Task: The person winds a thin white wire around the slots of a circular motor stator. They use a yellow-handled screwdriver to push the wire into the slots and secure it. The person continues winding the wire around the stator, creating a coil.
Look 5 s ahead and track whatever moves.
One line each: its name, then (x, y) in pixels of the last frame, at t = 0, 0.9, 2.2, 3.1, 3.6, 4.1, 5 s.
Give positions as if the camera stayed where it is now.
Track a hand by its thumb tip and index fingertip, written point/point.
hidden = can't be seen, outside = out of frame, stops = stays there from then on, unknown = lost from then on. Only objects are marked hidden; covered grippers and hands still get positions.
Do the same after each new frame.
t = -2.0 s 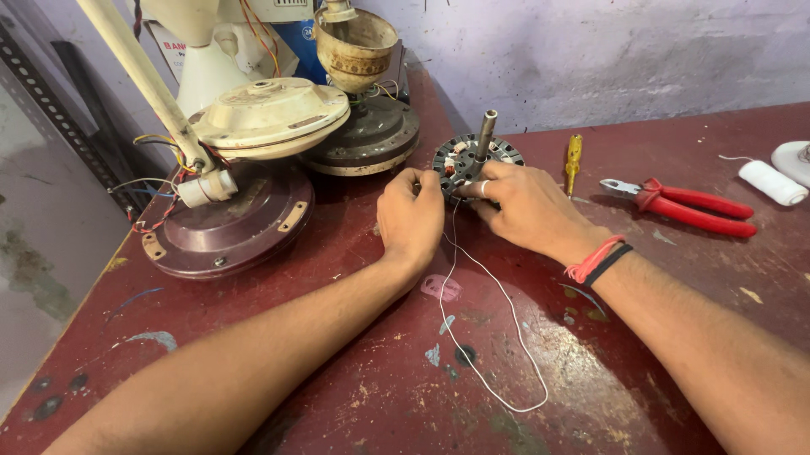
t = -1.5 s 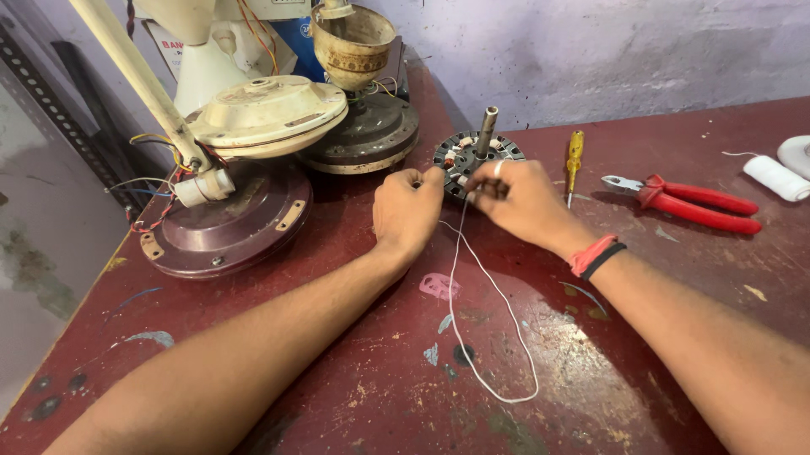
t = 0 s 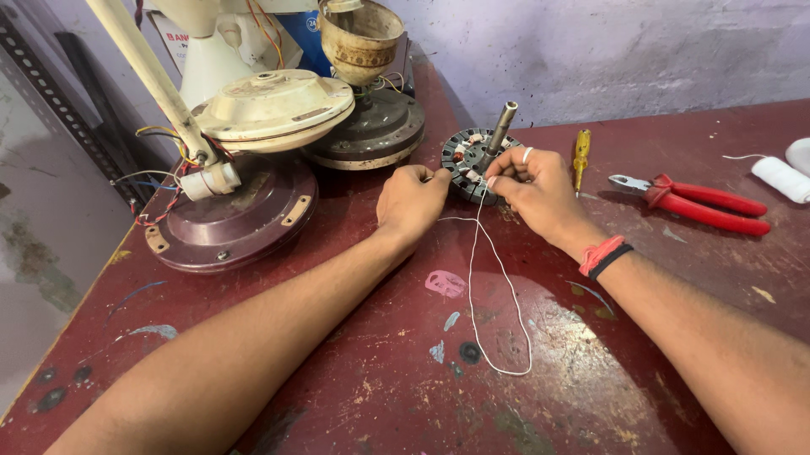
left hand: (444, 173)/(440, 193) (451, 181)/(442, 189) (454, 175)/(448, 193) (457, 181)/(443, 197) (464, 183)/(449, 200) (456, 184)/(446, 195) (440, 174)/(444, 190)
right hand: (491, 181)/(489, 181) (495, 177)/(492, 169) (499, 172)/(496, 164) (488, 169)/(476, 153) (492, 167)/(485, 163) (480, 169)/(486, 165) (494, 146)/(498, 153)

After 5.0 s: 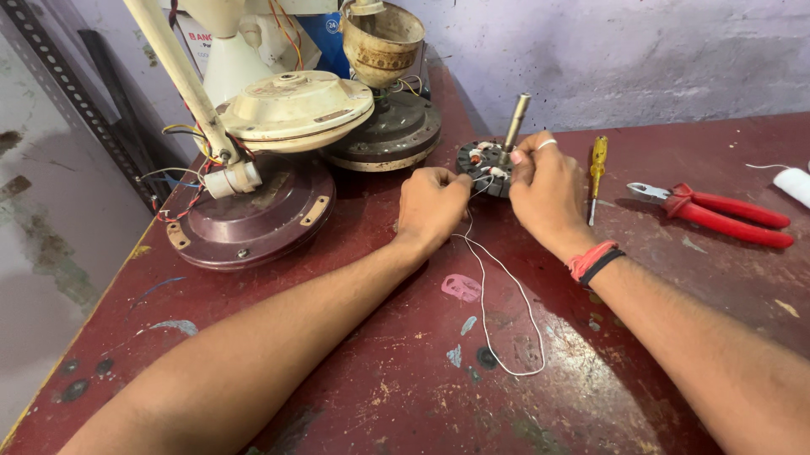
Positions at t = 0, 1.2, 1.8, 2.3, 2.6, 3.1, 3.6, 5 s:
thin white wire: (511, 277) (512, 280) (471, 260) (489, 142) (505, 167) (489, 144) (505, 178) (477, 175)
left hand: (466, 179)/(468, 195) (496, 207)/(487, 217) (470, 169)/(486, 152) (490, 157)/(487, 93) (491, 176)/(489, 105) (488, 161)/(473, 93) (497, 180)/(479, 108) (445, 159)/(453, 165)
right hand: (520, 152)/(524, 159) (549, 142)/(541, 150) (583, 116)/(585, 125) (524, 165)/(541, 140) (526, 164)/(547, 135) (509, 177)/(521, 149) (505, 193)/(509, 137) (494, 181)/(483, 194)

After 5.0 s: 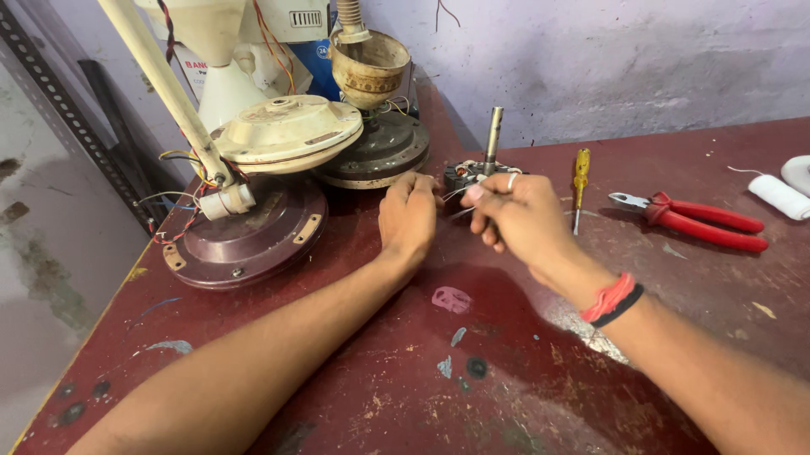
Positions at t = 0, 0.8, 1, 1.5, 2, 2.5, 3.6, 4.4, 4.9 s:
thin white wire: (457, 192) (454, 227) (453, 231) (451, 301) (415, 320) (487, 287) (505, 223) (502, 234) (507, 238)
left hand: (427, 178)/(435, 183) (458, 199)/(460, 194) (460, 199)/(457, 197) (485, 225)/(472, 225) (473, 232)/(489, 220) (480, 244)/(496, 237) (533, 281)/(520, 276) (557, 292)/(539, 294) (566, 302)/(549, 301)
right hand: (472, 198)/(463, 210) (402, 309)/(417, 326) (410, 334)/(420, 348) outside outside (576, 261)/(575, 262) (513, 202)/(505, 188) (495, 203)/(497, 188) (503, 198)/(499, 182)

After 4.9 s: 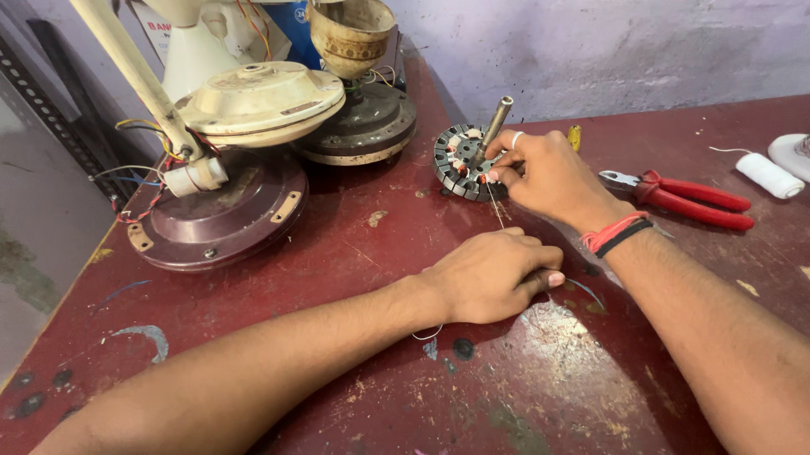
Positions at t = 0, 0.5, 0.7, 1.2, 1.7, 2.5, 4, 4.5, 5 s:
circular motor stator with shaft: (473, 161) (473, 162) (475, 163) (484, 162) stops
thin white wire: (497, 215) (495, 217) (498, 217) (505, 215) (509, 213) (509, 218) (501, 213) (461, 304) (495, 210)
left hand: (559, 282)/(540, 281) (555, 276)/(535, 278) (556, 279)/(537, 281) (563, 274)/(543, 273) (571, 270)/(547, 271) (568, 275)/(546, 276) (561, 270)/(543, 270) (547, 222)/(535, 243) (557, 241)/(542, 254)
right hand: (494, 172)/(490, 155) (486, 180)/(490, 165) (489, 184)/(495, 169) (503, 174)/(502, 161) (504, 174)/(505, 161) (499, 182)/(508, 170) (492, 177)/(496, 145) (492, 180)/(494, 151) (492, 181)/(501, 161)

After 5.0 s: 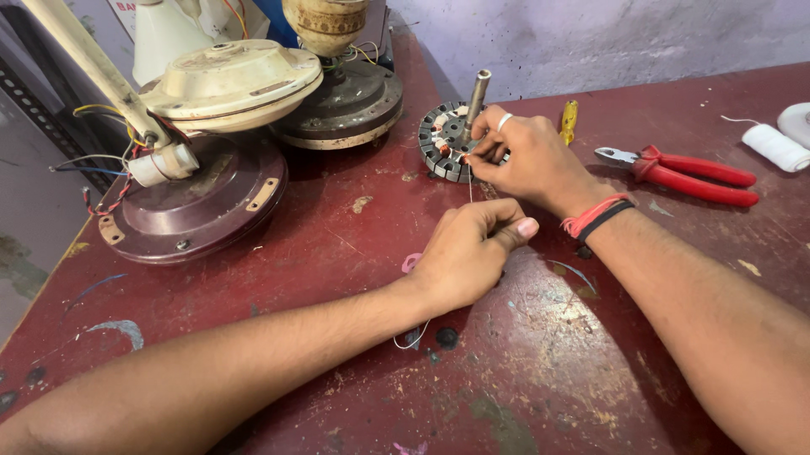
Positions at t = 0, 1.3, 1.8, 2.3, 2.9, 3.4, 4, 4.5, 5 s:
thin white wire: (471, 191) (463, 299) (442, 195) (425, 288) (522, 290) (516, 304) (441, 285) (611, 231) (471, 267)
left hand: (534, 223)/(520, 238) (450, 155)/(451, 153) (438, 156)/(436, 143) (455, 190)/(461, 172) unknown
right hand: (469, 160)/(479, 138) (475, 181)/(469, 176) (423, 313)/(405, 320) outside (464, 185)/(460, 172) (452, 206)/(449, 200) (534, 115)/(532, 143) (788, 40)/(774, 48) (705, 38)/(674, 57)

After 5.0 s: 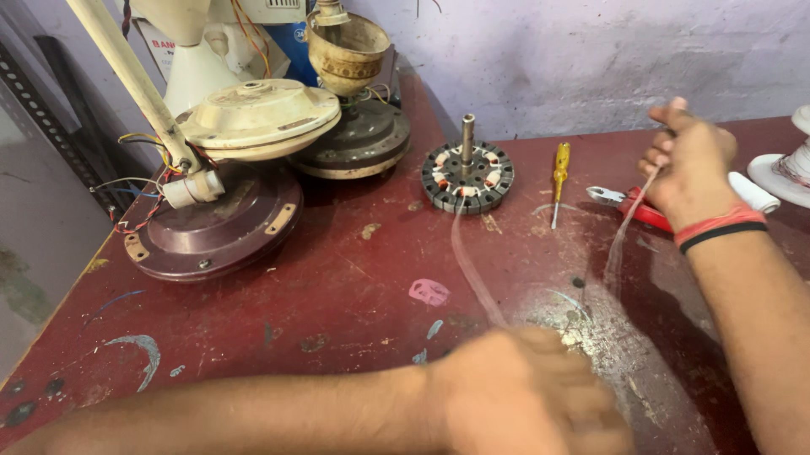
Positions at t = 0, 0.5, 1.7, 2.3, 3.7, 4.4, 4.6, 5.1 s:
thin white wire: (481, 291) (554, 324) (544, 320) (547, 323) (503, 301) (492, 286) stops
left hand: (557, 454)/(583, 424) (493, 217)/(505, 227) (456, 192)/(461, 208) (461, 201)/(460, 215) (415, 175)/(424, 192) (433, 188)/(430, 225) (432, 184)/(429, 222) (429, 181)/(428, 213)
right hand: (678, 103)/(653, 116) (474, 153)/(473, 171) (463, 183)/(454, 182) (471, 190)/(476, 187) (470, 213)/(448, 203) (479, 180)/(479, 183) (478, 185)/(478, 190) (466, 196)/(467, 196)

